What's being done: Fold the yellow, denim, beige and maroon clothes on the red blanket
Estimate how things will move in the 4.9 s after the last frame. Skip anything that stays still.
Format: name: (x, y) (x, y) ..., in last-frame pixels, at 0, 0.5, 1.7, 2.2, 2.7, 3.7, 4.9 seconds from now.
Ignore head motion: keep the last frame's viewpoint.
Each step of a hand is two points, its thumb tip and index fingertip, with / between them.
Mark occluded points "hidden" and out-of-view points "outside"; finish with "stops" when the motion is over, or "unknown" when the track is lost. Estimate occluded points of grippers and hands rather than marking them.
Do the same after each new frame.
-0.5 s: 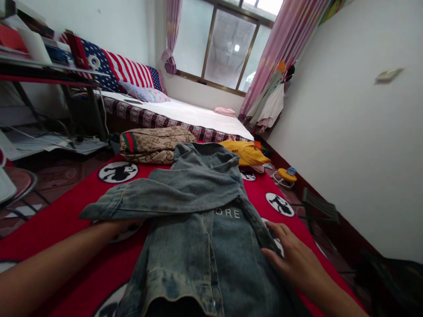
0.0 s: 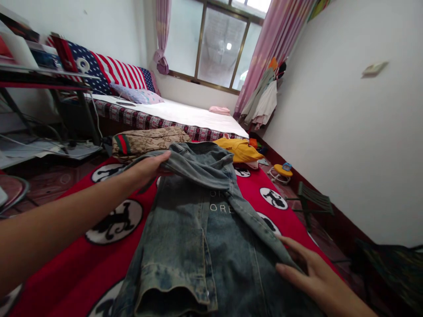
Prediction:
blue denim jacket: (202, 225) (190, 212) (196, 197) (187, 209) (185, 211) (195, 213) (202, 197)
left hand: (170, 152)/(175, 157) (166, 173)/(149, 158) (212, 218)/(207, 217) (151, 175)/(145, 172) (138, 150)/(137, 151) (189, 222)/(188, 221) (198, 191)/(203, 188)
right hand: (276, 264)/(265, 235) (218, 258)/(214, 259) (206, 166)/(210, 155) (196, 181)/(205, 172) (206, 180)/(207, 175) (218, 185)/(212, 183) (222, 151)/(226, 150)

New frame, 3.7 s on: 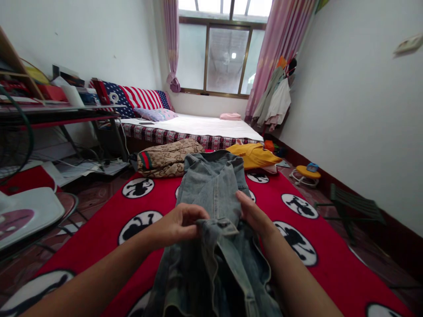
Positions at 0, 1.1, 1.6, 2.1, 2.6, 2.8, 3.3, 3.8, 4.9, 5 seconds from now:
blue denim jacket: (213, 225) (219, 206) (217, 211) (215, 225) (214, 231) (213, 233) (211, 234) (213, 230) (214, 163) (212, 173)
left hand: (207, 234)/(206, 233) (214, 201)/(219, 197) (207, 203)/(213, 199) (206, 201)/(212, 199) (208, 201)/(211, 196) (204, 205)/(206, 197) (187, 279)/(206, 255) (155, 259)/(187, 248) (188, 131)/(185, 133) (196, 148)/(187, 140)
right hand: (234, 194)/(228, 192) (235, 158)/(239, 156) (221, 168)/(224, 164) (243, 220)/(227, 214) (245, 239)/(227, 230) (249, 235)/(232, 229) (232, 234)/(220, 227) (267, 244)/(248, 226) (241, 152)/(248, 146) (238, 160)/(249, 151)

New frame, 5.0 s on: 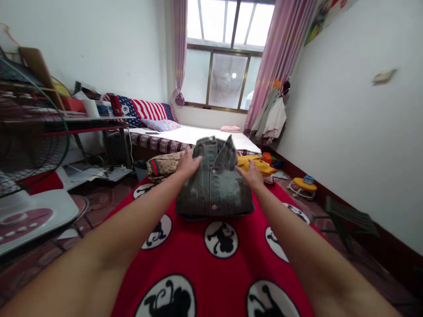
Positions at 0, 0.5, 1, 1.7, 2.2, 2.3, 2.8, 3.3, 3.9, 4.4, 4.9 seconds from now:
blue denim jacket: (215, 180) (211, 194) (212, 195) (213, 194) (214, 194) (213, 195) (214, 193) (212, 191) (206, 186) (224, 146) (249, 162)
left hand: (202, 158)/(194, 150) (209, 194)/(205, 186) (216, 180)/(213, 174) unknown
right hand: (238, 170)/(247, 162) (233, 195)/(232, 190) (224, 173)/(224, 166) (219, 186)/(223, 181) unknown

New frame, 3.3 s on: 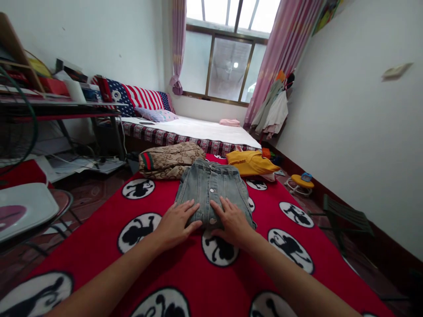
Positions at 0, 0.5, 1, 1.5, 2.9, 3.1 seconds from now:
blue denim jacket: (213, 194) (207, 187) (225, 139) (251, 158) stops
left hand: (200, 219)/(200, 206) (164, 183)/(165, 180) (170, 186)/(168, 181) (174, 190)/(172, 185) (174, 174)/(176, 168) (183, 164)/(180, 153)
right hand: (211, 235)/(211, 202) (221, 207)/(216, 195) (244, 127)/(245, 128) (251, 157)/(253, 150) (219, 196)/(222, 192) (218, 196)/(220, 193)

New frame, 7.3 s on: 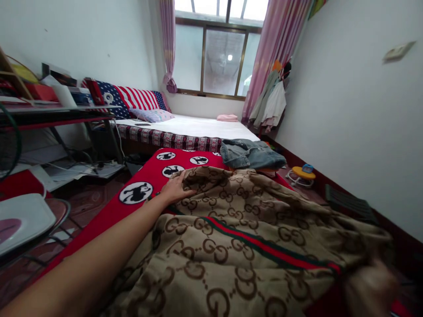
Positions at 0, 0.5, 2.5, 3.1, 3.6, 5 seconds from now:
beige patterned jacket with red-green stripe: (235, 242) (225, 244) (186, 233) (190, 221) (193, 220) (185, 224)
left hand: (196, 191)/(185, 170) (201, 205)/(201, 198) (125, 244)/(132, 248) (228, 232)/(226, 210) (230, 242)/(231, 216) (141, 146)/(141, 143)

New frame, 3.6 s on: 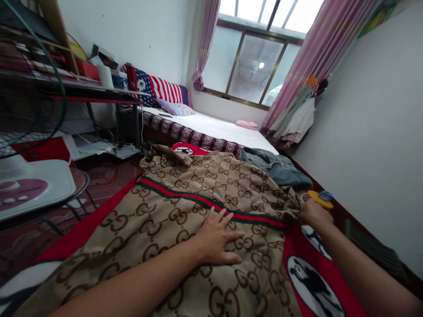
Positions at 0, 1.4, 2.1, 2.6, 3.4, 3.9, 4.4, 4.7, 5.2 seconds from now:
beige patterned jacket with red-green stripe: (202, 225) (192, 227) (197, 244) (226, 242) (226, 228) (222, 232) (226, 220) (227, 216) (224, 239)
left hand: (244, 264)/(246, 233) (168, 137)/(168, 134) (111, 257)/(137, 214) (195, 261)/(197, 228) (214, 228)/(208, 205) (202, 236)/(210, 215) (207, 238)/(213, 217) stops
right hand: (301, 202)/(303, 195) (234, 201)/(235, 194) (235, 194)/(245, 184) (242, 157)/(245, 153) (241, 181)/(240, 183) (253, 189)/(265, 177) (193, 183)/(187, 174) (196, 171)/(197, 165) (197, 189)/(195, 181)

